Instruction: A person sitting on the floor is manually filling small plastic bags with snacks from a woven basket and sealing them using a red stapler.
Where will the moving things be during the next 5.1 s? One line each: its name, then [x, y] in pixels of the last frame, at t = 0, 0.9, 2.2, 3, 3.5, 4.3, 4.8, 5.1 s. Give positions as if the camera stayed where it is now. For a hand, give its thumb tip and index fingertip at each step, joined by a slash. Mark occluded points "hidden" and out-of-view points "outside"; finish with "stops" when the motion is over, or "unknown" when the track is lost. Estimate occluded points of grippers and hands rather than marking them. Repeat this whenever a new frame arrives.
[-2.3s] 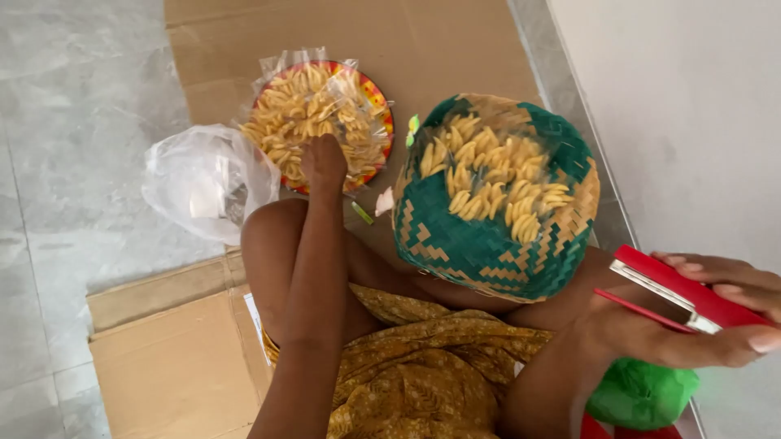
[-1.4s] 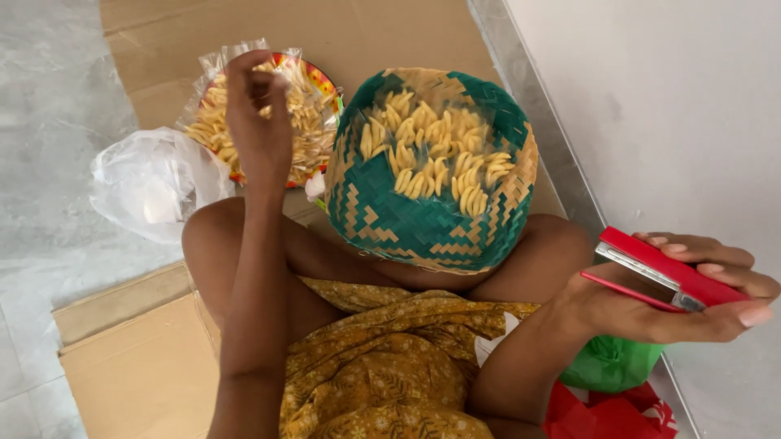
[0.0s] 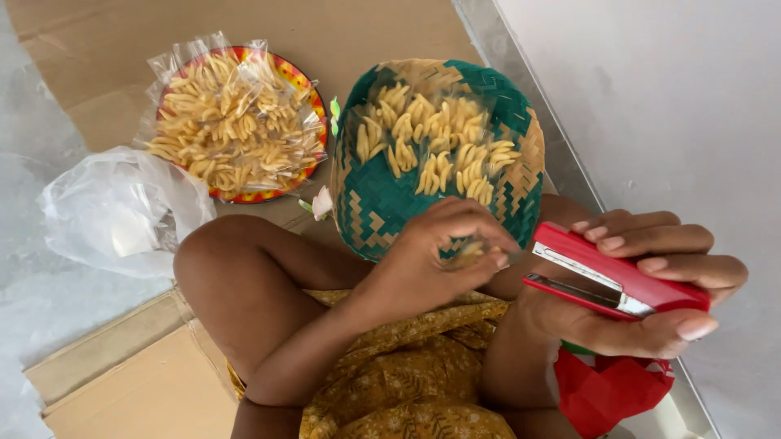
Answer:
red stapler: [614, 276] [606, 277] [610, 266] [598, 262] [585, 268] [589, 253] [611, 248] [610, 237]
small clear snack packet: [470, 252] [489, 268] [498, 252] [500, 254] [494, 263] [499, 253] [445, 185] [279, 102]
left hand: [500, 263]/[509, 256] [504, 268]/[511, 256] [513, 262]/[513, 249] [507, 259]/[512, 245] [513, 272]/[526, 227] [503, 253]/[510, 231] [445, 192]/[453, 185] [283, 109]/[281, 92]
right hand: [698, 333]/[663, 261] [687, 324]/[651, 262] [692, 275]/[650, 249] [659, 299]/[640, 246] [632, 282]/[621, 252] [643, 254]/[629, 243] [679, 264]/[658, 234] [632, 189]/[660, 244]

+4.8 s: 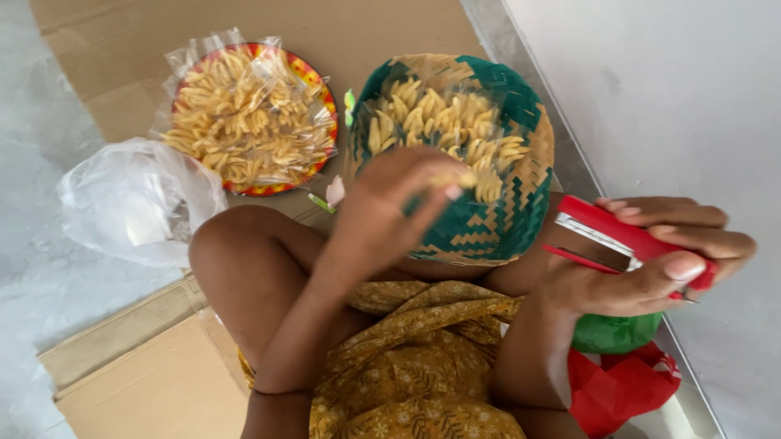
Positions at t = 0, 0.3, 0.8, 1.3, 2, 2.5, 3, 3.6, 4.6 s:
red stapler: [626, 246] [625, 235] [617, 223] [611, 218] [631, 226] [639, 241] [672, 253] [652, 251] [599, 269]
small clear snack packet: [454, 180] [286, 95] [275, 101] [292, 100] hidden hidden hidden hidden hidden
small clear snack packet: [488, 187] [488, 187] [488, 187] [488, 187] [488, 187] [488, 187] [461, 181] [413, 121] [483, 256]
left hand: [453, 187]/[462, 180] [289, 102]/[288, 84] [283, 110]/[285, 101] [308, 116]/[310, 112] [300, 102]/[285, 77] [448, 165]/[460, 146] [467, 189]/[470, 187] [423, 130]/[393, 58] [501, 270]/[508, 256]
right hand: [699, 265]/[676, 232] [649, 186]/[679, 243] [675, 234]/[669, 202] [669, 223]/[654, 192] [690, 234]/[670, 203] [723, 261]/[678, 234] [754, 282]/[707, 246] [727, 284]/[685, 237] [681, 307]/[647, 258]

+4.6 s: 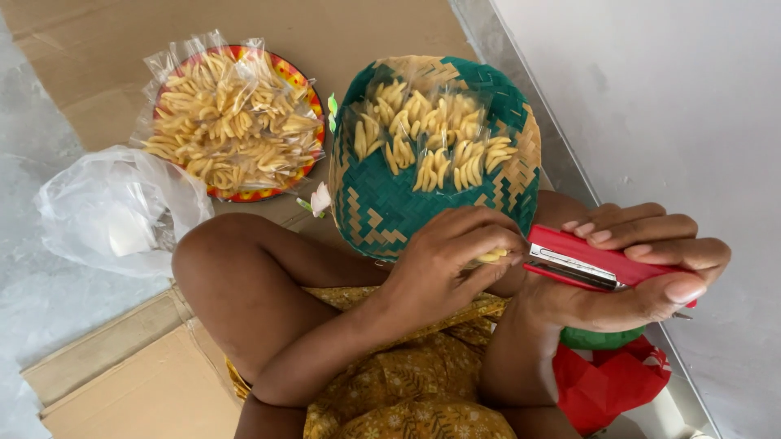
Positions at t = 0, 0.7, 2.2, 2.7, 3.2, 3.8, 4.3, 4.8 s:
red stapler: [607, 265] [587, 258] [579, 250] [570, 255] [567, 256] [583, 249] [616, 239] [614, 230]
small clear snack packet: [491, 255] [490, 258] [490, 251] [485, 256] [491, 256] [498, 226] [238, 114] [263, 118]
left hand: [507, 268]/[514, 254] [507, 271]/[529, 226] [499, 247]/[506, 231] [504, 263]/[516, 209] [509, 256]/[514, 225] [488, 230]/[499, 212] [247, 101]/[245, 97] [278, 134]/[285, 132]
right hand: [687, 299]/[652, 253] [649, 258]/[624, 244] [631, 272]/[619, 235] [616, 262]/[604, 240] [605, 238]/[601, 239] [644, 259]/[634, 232] [651, 255]/[677, 215] [678, 254]/[657, 208]

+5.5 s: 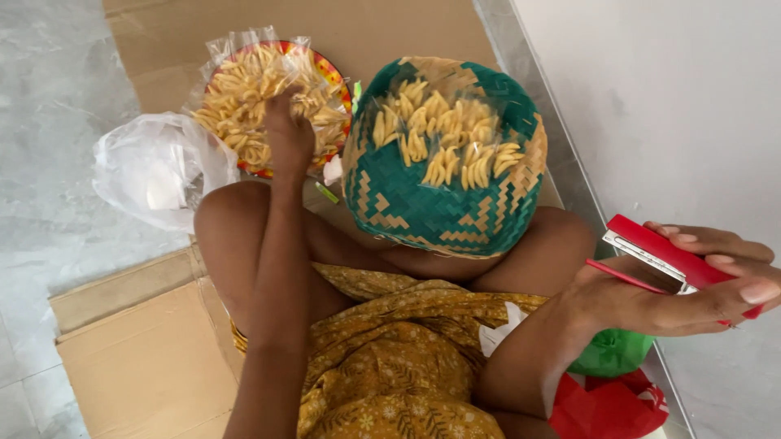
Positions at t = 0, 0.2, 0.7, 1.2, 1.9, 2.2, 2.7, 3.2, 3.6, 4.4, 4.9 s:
red stapler: [671, 265] [674, 272] [677, 286] [712, 296] [761, 92] [713, 140] [592, 260] [592, 299] [580, 297] [525, 292] [484, 268]
small clear snack packet: [412, 146] [412, 146] [412, 160] [412, 175] [428, 232] [428, 240] [431, 290] [446, 306] [449, 315] [434, 303] [412, 281]
left hand: [295, 126]/[299, 88] [285, 82]/[274, 50] [420, 165]/[428, 152] [416, 187]/[414, 183] [418, 228]/[413, 210] [429, 257]/[408, 192] [452, 301]/[452, 284] [459, 303]/[456, 300] [460, 303]/[459, 298] [471, 305]/[458, 257] [440, 274]/[434, 238]
right hand: [761, 294]/[709, 262] [767, 318]/[717, 273] [775, 328]/[721, 283] outside/[761, 296] outside/[773, 68] [766, 185]/[755, 95] [588, 309]/[660, 184] [568, 353]/[651, 279] [557, 341]/[625, 270] [508, 332]/[538, 269] [453, 296]/[498, 243]

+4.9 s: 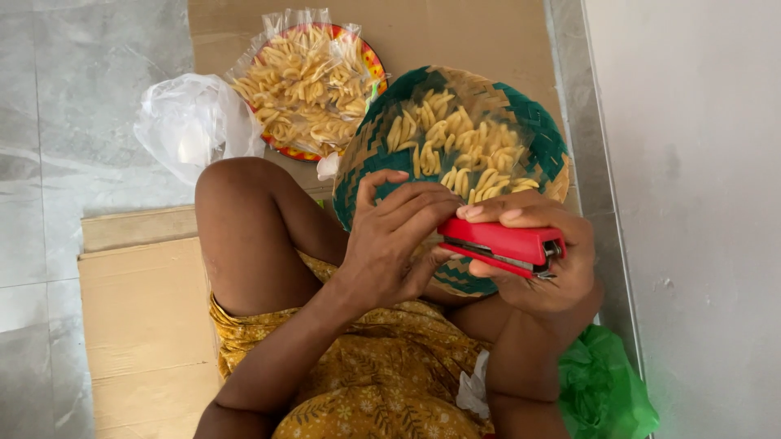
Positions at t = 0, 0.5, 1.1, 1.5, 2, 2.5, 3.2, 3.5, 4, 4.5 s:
red stapler: [500, 243] [515, 233] [570, 256] [570, 280] [552, 276] [530, 276] [525, 272] [558, 267] [572, 244] [610, 212]
small clear snack packet: [430, 245] [437, 237] [454, 247] [459, 250] [450, 259] [434, 269] [439, 261] [441, 258] [399, 209] [282, 49]
left hand: [458, 247]/[460, 209] [468, 252]/[465, 204] [460, 257]/[468, 233] [457, 264]/[470, 235] [455, 266]/[468, 236] [465, 281]/[475, 224] [470, 277]/[469, 236] [456, 262]/[464, 240] [411, 215]/[415, 199] [289, 60]/[284, 53]
right hand: [464, 266]/[519, 218] [482, 249]/[538, 202] [535, 298]/[625, 235] [529, 321]/[623, 269] [528, 319]/[600, 257] [502, 310]/[558, 252] [492, 286]/[556, 250] [531, 297]/[605, 245] [544, 279]/[626, 225] [592, 232]/[648, 171]

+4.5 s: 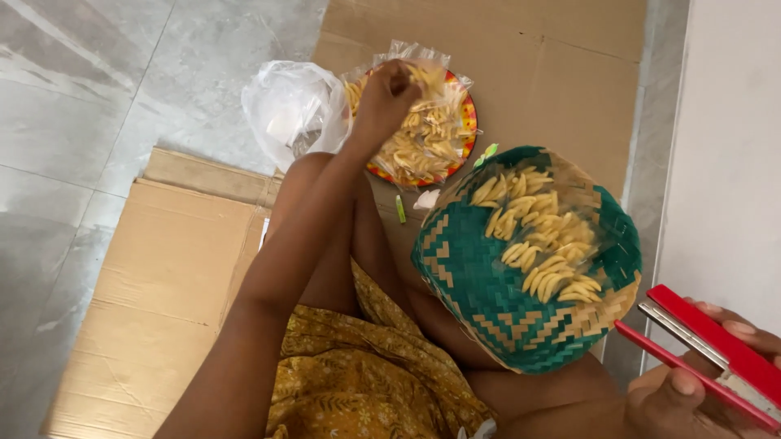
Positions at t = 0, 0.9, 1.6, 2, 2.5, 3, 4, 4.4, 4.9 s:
red stapler: [714, 356] [704, 343] [716, 352] [754, 395] outside outside outside outside [639, 426]
small clear snack packet: [421, 80] [367, 93] [364, 94] hidden hidden hidden hidden hidden hidden
small clear snack packet: hidden [549, 267] [549, 267] [549, 267] [549, 267] [552, 279] [527, 341] [521, 333] [526, 345]
left hand: [418, 91]/[416, 83] [373, 118]/[372, 114] [380, 127]/[388, 118] [445, 118]/[467, 93] [541, 239]/[553, 233] [564, 268]/[571, 255] [557, 365]/[568, 355] [553, 361]/[561, 356] [554, 380]/[585, 305]
right hand: [692, 368]/[763, 334] [674, 353]/[779, 339] [672, 370]/outside [705, 414]/outside outside outside outside outside outside/[696, 432]

